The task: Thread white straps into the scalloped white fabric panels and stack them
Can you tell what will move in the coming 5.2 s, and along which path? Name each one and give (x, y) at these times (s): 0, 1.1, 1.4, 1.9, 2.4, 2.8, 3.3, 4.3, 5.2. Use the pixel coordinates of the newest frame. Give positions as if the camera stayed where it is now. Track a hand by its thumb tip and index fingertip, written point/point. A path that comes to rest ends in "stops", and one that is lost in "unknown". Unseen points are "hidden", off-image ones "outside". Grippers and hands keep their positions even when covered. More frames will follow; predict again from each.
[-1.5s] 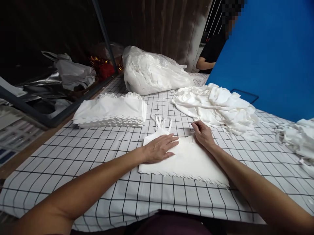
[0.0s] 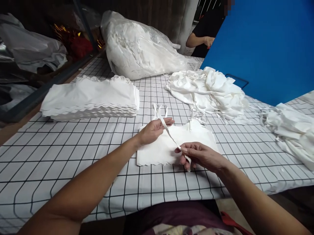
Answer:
thin white strap: (170, 134) (168, 133) (167, 131) (163, 117) (162, 122) (162, 122) (162, 126) (161, 130) (162, 131)
left hand: (167, 130)/(174, 119) (155, 108)/(162, 113) (156, 109)/(162, 114) (162, 119)/(162, 116) (163, 123)/(163, 124) (160, 125)/(161, 126) (161, 126)/(162, 128) (162, 132)/(157, 135) (163, 132)/(160, 135)
right hand: (181, 147)/(177, 154) (187, 152)/(185, 158) (186, 145)/(182, 149) (168, 115)/(170, 118) (165, 118)/(165, 122) (166, 118)/(165, 116) (164, 125)/(164, 126) (163, 128)/(163, 130) (164, 129)/(165, 131)

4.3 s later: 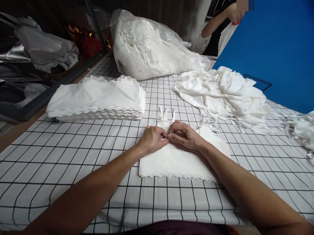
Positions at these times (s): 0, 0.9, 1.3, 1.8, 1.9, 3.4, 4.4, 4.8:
thin white strap: (167, 136) (168, 137) (167, 137) (168, 137) (168, 137) (169, 141) stops
right hand: (169, 136)/(170, 138) (170, 136)/(172, 138) (169, 137)/(171, 139) (170, 138)/(171, 139) (171, 138)/(172, 139) (173, 143)/(173, 143) (174, 146)/(171, 145) (178, 144)/(173, 146)

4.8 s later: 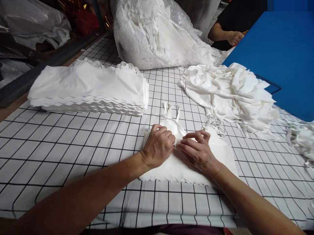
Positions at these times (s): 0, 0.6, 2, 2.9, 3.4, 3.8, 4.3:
thin white strap: (176, 144) (177, 140) (173, 117) (170, 111) (173, 109) stops
left hand: (170, 141)/(170, 145) (172, 141)/(170, 143) (171, 142)/(173, 128) (176, 146)/(179, 129) (175, 147)/(178, 127) (174, 146)/(181, 130) (186, 143)/(190, 130)
right hand: (182, 146)/(177, 148) (183, 138)/(185, 141) (171, 108)/(169, 103) (173, 102)/(169, 101) (212, 157)/(206, 138) (229, 176)/(223, 152) (243, 132)/(239, 126)

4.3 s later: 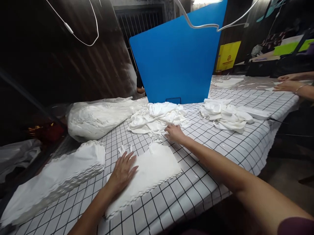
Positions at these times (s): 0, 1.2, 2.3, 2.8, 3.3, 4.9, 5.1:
white scalloped fabric panel with straps: (169, 123) (199, 156) (194, 157) (201, 155) (206, 158) (199, 161) (198, 161)
left hand: (136, 167)/(138, 157) (178, 142)/(176, 145) (173, 149)/(172, 145) (184, 145)/(179, 137) (160, 140)/(158, 136) (155, 136)/(153, 133) (154, 138)/(154, 134)
right hand: (165, 136)/(165, 134) (184, 114)/(189, 116) (189, 169)/(191, 168) (204, 142)/(206, 147) (223, 137)/(225, 136) (175, 166)/(177, 165) (176, 166)/(177, 166)

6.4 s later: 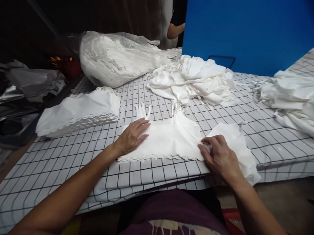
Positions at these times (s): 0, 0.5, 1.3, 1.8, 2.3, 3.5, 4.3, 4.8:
white scalloped fabric panel with straps: (233, 149) (231, 148) (211, 162) (167, 155) (165, 151) (178, 165) (168, 152) (172, 150)
left hand: (147, 134)/(152, 123) (133, 152)/(137, 136) (175, 128)/(171, 132) (137, 120)/(135, 122) (129, 119)/(132, 120) (145, 161)/(145, 161) (145, 124)/(142, 128) (190, 175)/(189, 165)
right hand: (201, 145)/(203, 141) (201, 144)/(204, 142) (214, 150)/(207, 133) (180, 172)/(184, 164) (214, 158)/(212, 161) (211, 144)/(212, 145) (195, 142)/(194, 141) (182, 137)/(186, 133)

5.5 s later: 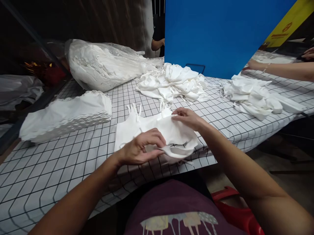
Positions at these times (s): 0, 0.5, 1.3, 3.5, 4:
white scalloped fabric panel with straps: (169, 137) (148, 127) (155, 141) (117, 118) (122, 36)
left hand: (163, 152)/(166, 153) (77, 98)/(84, 97) (121, 129)/(113, 128) unknown
right hand: (173, 117)/(174, 118) (191, 101)/(193, 107) (185, 122)/(190, 125) (161, 114)/(163, 115) (179, 47)/(180, 49)

